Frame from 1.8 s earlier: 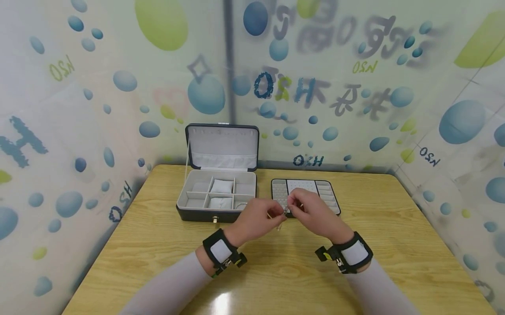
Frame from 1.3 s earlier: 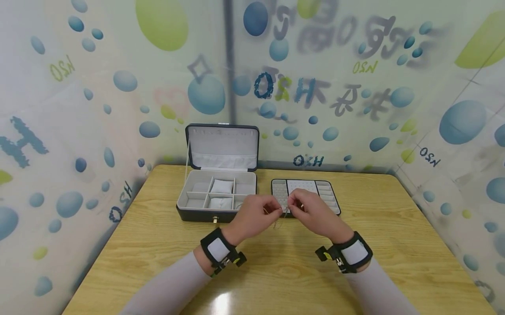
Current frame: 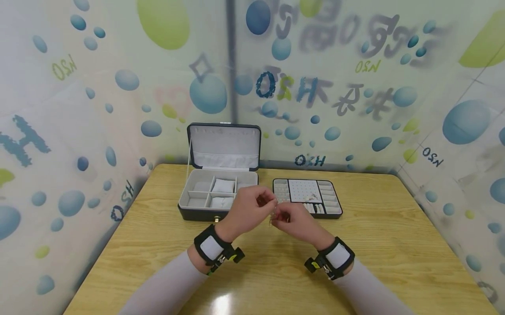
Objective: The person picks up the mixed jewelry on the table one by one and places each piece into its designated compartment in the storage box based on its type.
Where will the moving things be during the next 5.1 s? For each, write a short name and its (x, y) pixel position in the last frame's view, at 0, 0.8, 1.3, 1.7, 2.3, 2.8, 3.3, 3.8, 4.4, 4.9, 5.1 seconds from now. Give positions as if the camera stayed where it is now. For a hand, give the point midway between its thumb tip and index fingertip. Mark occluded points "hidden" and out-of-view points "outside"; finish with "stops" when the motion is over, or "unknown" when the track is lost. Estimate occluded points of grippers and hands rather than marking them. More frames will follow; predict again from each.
thin silver chain necklace: (271, 219) (273, 202) (279, 201) (279, 200) (284, 204) (293, 215) (287, 219) (280, 219) (280, 222) (274, 217) (266, 214)
left hand: (272, 203) (261, 193) (260, 194) (259, 194) (266, 207) (273, 213) (279, 212) (276, 211) (272, 210) (269, 205) (266, 200)
right hand: (269, 222) (285, 206) (295, 198) (296, 197) (295, 194) (287, 202) (283, 206) stops

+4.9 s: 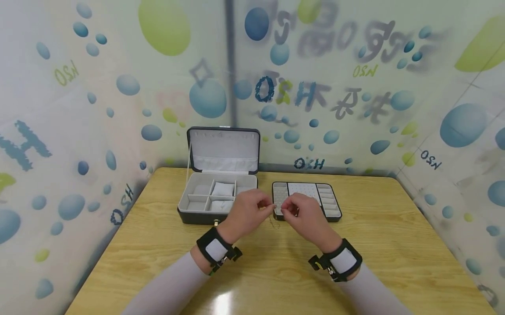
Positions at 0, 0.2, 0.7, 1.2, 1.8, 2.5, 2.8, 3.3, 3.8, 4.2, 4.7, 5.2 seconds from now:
thin silver chain necklace: (274, 220) (266, 216) (256, 197) (246, 186) (236, 175) (230, 159) (239, 156) (239, 156) (241, 155) (244, 153) stops
left hand: (268, 207) (266, 202) (254, 184) (241, 170) (230, 158) (228, 143) (232, 138) (234, 139) (236, 139) (240, 138) (241, 134) (243, 135)
right hand: (279, 210) (279, 209) (271, 200) (253, 174) (251, 166) (250, 167) (249, 171) (249, 163) (248, 165) stops

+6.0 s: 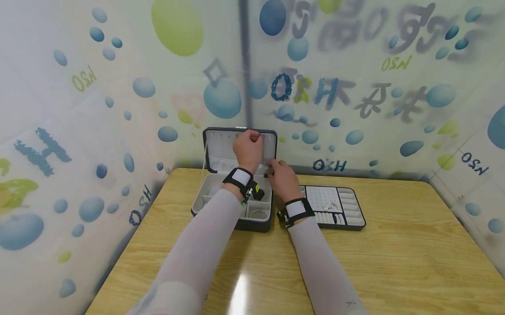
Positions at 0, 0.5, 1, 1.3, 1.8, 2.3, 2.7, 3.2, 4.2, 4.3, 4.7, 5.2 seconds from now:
left hand: (257, 135) (257, 135) (258, 135) (258, 136) (253, 148) (256, 169) (265, 182) (292, 188) (294, 196) (293, 198) (291, 199) (293, 206)
right hand: (264, 169) (264, 169) (265, 169) (265, 169) (264, 168) (264, 170) (275, 178) (310, 186) (354, 201) (354, 201) (354, 204) (351, 208)

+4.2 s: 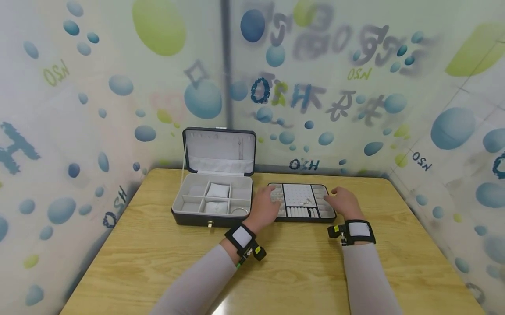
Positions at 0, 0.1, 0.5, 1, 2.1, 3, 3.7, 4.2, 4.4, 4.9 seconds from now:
black jewelry tray with gray compartments: (300, 201) (300, 201) (300, 201) (300, 201) (303, 198) (304, 190) (298, 185) (286, 187) (281, 186) (268, 188)
left hand: (273, 193) (272, 194) (270, 196) (272, 202) (270, 199) (268, 193) (260, 185) (248, 186) (242, 186) (228, 187)
right hand: (326, 196) (326, 196) (326, 200) (324, 203) (330, 200) (333, 189) (327, 187) (315, 187) (310, 187) (297, 190)

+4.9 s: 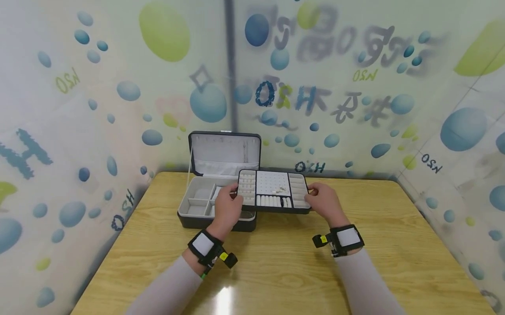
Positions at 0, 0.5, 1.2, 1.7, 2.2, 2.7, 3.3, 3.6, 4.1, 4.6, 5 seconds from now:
black jewelry tray with gray compartments: (273, 191) (254, 188) (240, 185) (236, 185) (231, 188) (225, 190) (224, 190) (222, 191) stops
left hand: (233, 190) (214, 189) (201, 182) (196, 182) (191, 183) (184, 188) stops
right hand: (303, 193) (285, 190) (271, 187) (267, 188) (260, 191) (254, 192) (252, 193) stops

